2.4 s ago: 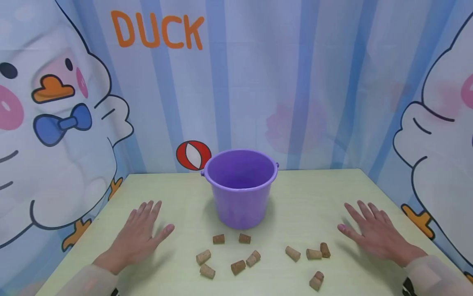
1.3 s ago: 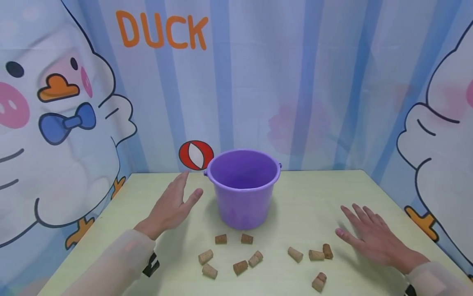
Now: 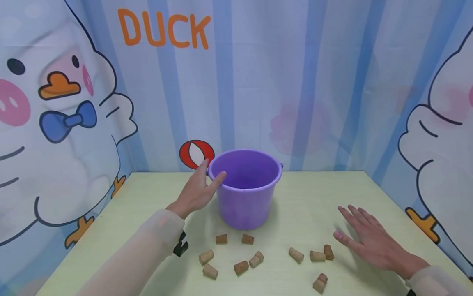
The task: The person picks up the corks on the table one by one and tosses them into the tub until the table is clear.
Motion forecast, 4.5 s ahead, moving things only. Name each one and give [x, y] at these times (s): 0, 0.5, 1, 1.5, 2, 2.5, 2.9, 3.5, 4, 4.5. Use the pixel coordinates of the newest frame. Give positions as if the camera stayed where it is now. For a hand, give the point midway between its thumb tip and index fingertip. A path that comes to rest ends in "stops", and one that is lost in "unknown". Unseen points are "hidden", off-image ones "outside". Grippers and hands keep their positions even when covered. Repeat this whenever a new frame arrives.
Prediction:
purple plastic bucket: [245, 189] [245, 189] [246, 190] [247, 190] [252, 191] [255, 192] [260, 193] stops
left hand: [218, 164] [220, 164] [219, 165] [221, 165] [227, 166] [229, 167] [233, 168] stops
right hand: [329, 214] [327, 214] [325, 214] [323, 215] [322, 214] [320, 214] [317, 214] [313, 215] [307, 217] [304, 219]

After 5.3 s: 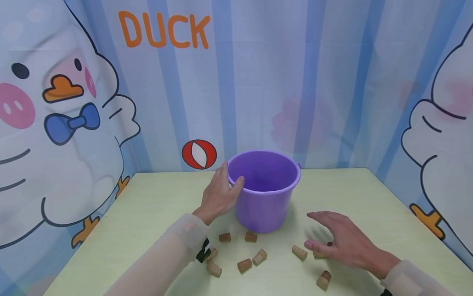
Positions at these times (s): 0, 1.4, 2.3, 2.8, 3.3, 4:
right hand: [301, 221] [291, 240] [290, 246] [292, 245] [293, 244] [291, 238]

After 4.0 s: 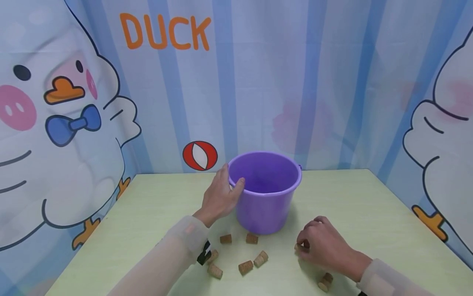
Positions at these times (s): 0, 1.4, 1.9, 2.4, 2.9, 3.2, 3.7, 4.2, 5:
light brown cork: [302, 248] [303, 226] [304, 215] [303, 203] [300, 191] [296, 185] [289, 180] [284, 177] [281, 178]
right hand: [293, 240] [293, 223] [294, 213] [294, 202] [292, 192] [287, 186] [282, 181] [277, 178] [272, 177]

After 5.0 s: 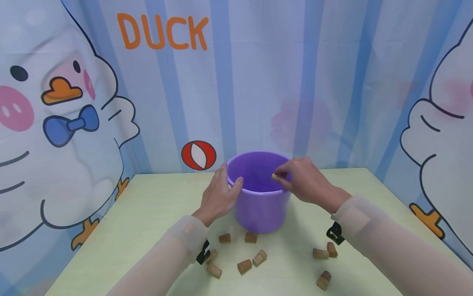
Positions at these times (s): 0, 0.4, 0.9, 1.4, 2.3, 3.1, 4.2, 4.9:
right hand: [270, 176] [272, 174] [274, 172] [281, 175] [293, 184] [297, 198] [300, 218] [304, 233]

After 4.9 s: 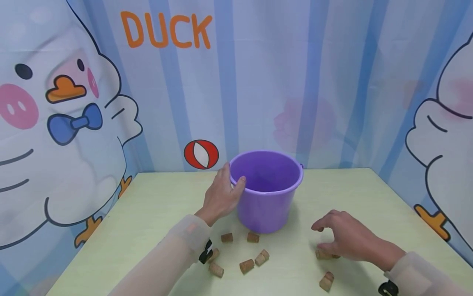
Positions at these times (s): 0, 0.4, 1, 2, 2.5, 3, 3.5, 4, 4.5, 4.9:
light brown cork: [323, 254] [323, 254] [323, 254] [321, 251] [318, 242] [316, 232] [315, 223] [314, 216] [313, 206] [312, 197]
right hand: [307, 233] [308, 237] [310, 245] [311, 243] [307, 237] [305, 228] [304, 220] [303, 212] [303, 204] [303, 195]

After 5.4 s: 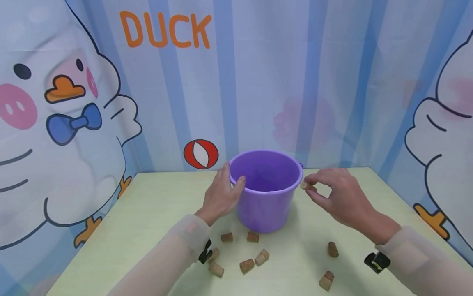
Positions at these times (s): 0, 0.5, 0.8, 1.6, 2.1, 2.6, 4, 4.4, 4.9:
light brown cork: [307, 187] [301, 178] [297, 176] [286, 173] [283, 175] hidden hidden hidden hidden
right hand: [300, 185] [293, 177] [290, 175] [280, 173] [276, 174] [278, 173] [288, 180] [291, 183] [295, 188]

